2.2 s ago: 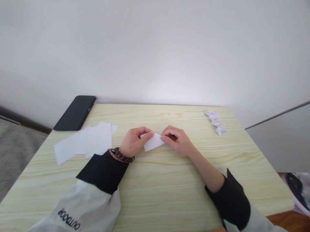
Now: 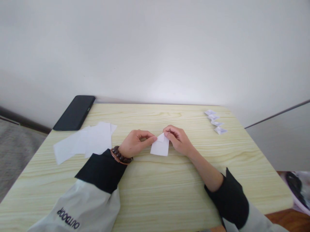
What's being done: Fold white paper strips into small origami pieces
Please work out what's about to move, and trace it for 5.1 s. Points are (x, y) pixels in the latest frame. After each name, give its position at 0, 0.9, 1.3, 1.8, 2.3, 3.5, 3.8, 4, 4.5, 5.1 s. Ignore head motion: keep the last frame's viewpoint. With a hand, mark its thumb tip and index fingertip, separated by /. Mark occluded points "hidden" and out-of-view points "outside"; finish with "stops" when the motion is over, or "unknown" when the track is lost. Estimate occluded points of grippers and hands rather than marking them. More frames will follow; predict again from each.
white paper origami piece: (161, 146) (156, 129) (155, 126) (155, 128) stops
left hand: (157, 138)/(157, 142) (154, 130)/(151, 128) (152, 130)/(150, 129) (155, 134)/(155, 134) (158, 138)/(155, 138) (160, 140)/(158, 137) (159, 140)/(158, 137) (159, 140)/(159, 136) (160, 140)/(159, 135) (159, 139)/(157, 133)
right hand: (165, 133)/(165, 138) (164, 134)/(160, 134) (162, 135)/(159, 136) (162, 135)/(161, 135) (161, 135)/(163, 137) (160, 135)/(164, 134) (160, 135)/(162, 135) (159, 135)/(162, 134) (159, 136)/(161, 134) (161, 133)/(164, 134)

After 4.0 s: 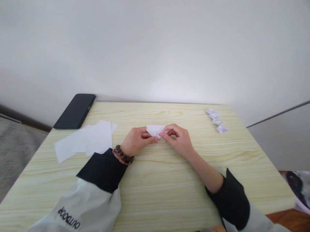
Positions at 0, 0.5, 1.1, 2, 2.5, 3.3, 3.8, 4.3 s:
left hand: (160, 139)/(160, 135) (161, 139)/(160, 134) (160, 138)/(158, 132) (160, 138)/(159, 133) (160, 138)/(159, 133) (160, 138)/(155, 149) stops
right hand: (160, 134)/(163, 133) (160, 135)/(162, 133) (163, 132)/(165, 133) (161, 135)/(163, 140) (160, 136)/(163, 141) stops

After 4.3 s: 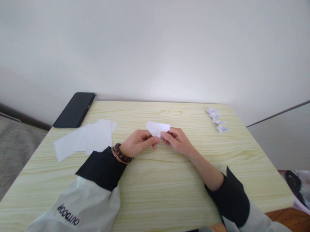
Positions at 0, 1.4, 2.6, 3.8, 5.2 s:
left hand: (160, 138)/(156, 148) (153, 129)/(153, 125) (153, 132)/(155, 132) (152, 133)/(153, 129) (157, 134)/(156, 133)
right hand: (161, 134)/(164, 141) (163, 130)/(162, 125) (161, 133)/(158, 130) (164, 133)/(159, 133) (161, 135)/(160, 137)

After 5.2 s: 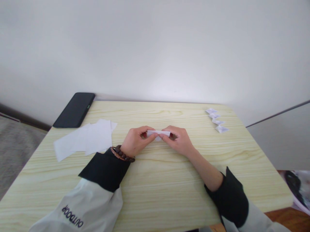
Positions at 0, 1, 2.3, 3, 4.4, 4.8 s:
left hand: (157, 135)/(156, 133) (158, 138)/(158, 140) (152, 130)/(154, 128) (152, 133)/(154, 132) stops
right hand: (161, 136)/(160, 137) (161, 138)/(162, 142) (166, 132)/(160, 130) (164, 132)/(160, 131) (163, 131)/(159, 131) (164, 134)/(154, 138)

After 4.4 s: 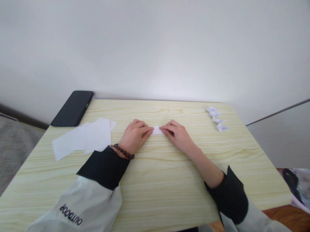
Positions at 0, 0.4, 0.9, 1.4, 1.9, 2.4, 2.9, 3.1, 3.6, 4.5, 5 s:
left hand: (152, 131)/(154, 130) (151, 131)/(153, 129) (151, 131)/(152, 129) (152, 132)/(153, 130) (154, 131)/(154, 130) (153, 130)/(153, 131) (146, 125)/(149, 125) (146, 128)/(152, 126) (150, 126)/(150, 128) (150, 130)/(155, 125) (154, 131)/(155, 130)
right hand: (163, 130)/(159, 130) (164, 133)/(154, 137) (175, 132)/(164, 136) (162, 133)/(161, 130) (161, 129)/(159, 130) (162, 131)/(158, 132) (166, 129)/(163, 129) (164, 130)/(161, 131) (164, 127)/(159, 126) (164, 128)/(162, 126) (161, 131)/(158, 131)

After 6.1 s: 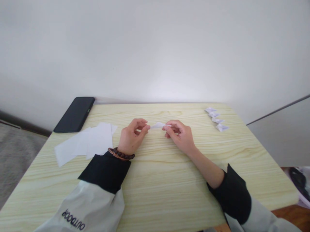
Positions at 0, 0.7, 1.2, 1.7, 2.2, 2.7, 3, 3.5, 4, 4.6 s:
white paper origami piece: (158, 126) (154, 125) (155, 131) (155, 132) (157, 130) (157, 131) (157, 131) (158, 130) (157, 129) (156, 133)
left hand: (150, 126)/(147, 123) (153, 129)/(153, 126) (152, 131)/(155, 129) (156, 134)/(157, 132) (153, 132)/(155, 131) (155, 133)/(154, 130) (155, 133)/(155, 132) (153, 133)/(156, 131) (155, 133)/(157, 127) (156, 135)/(158, 134)
right hand: (166, 128)/(165, 127) (165, 136)/(156, 133) (163, 132)/(161, 126) (163, 133)/(162, 132) (163, 133)/(162, 132) (163, 132)/(160, 129) (163, 133)/(159, 132) (163, 131)/(162, 131) stops

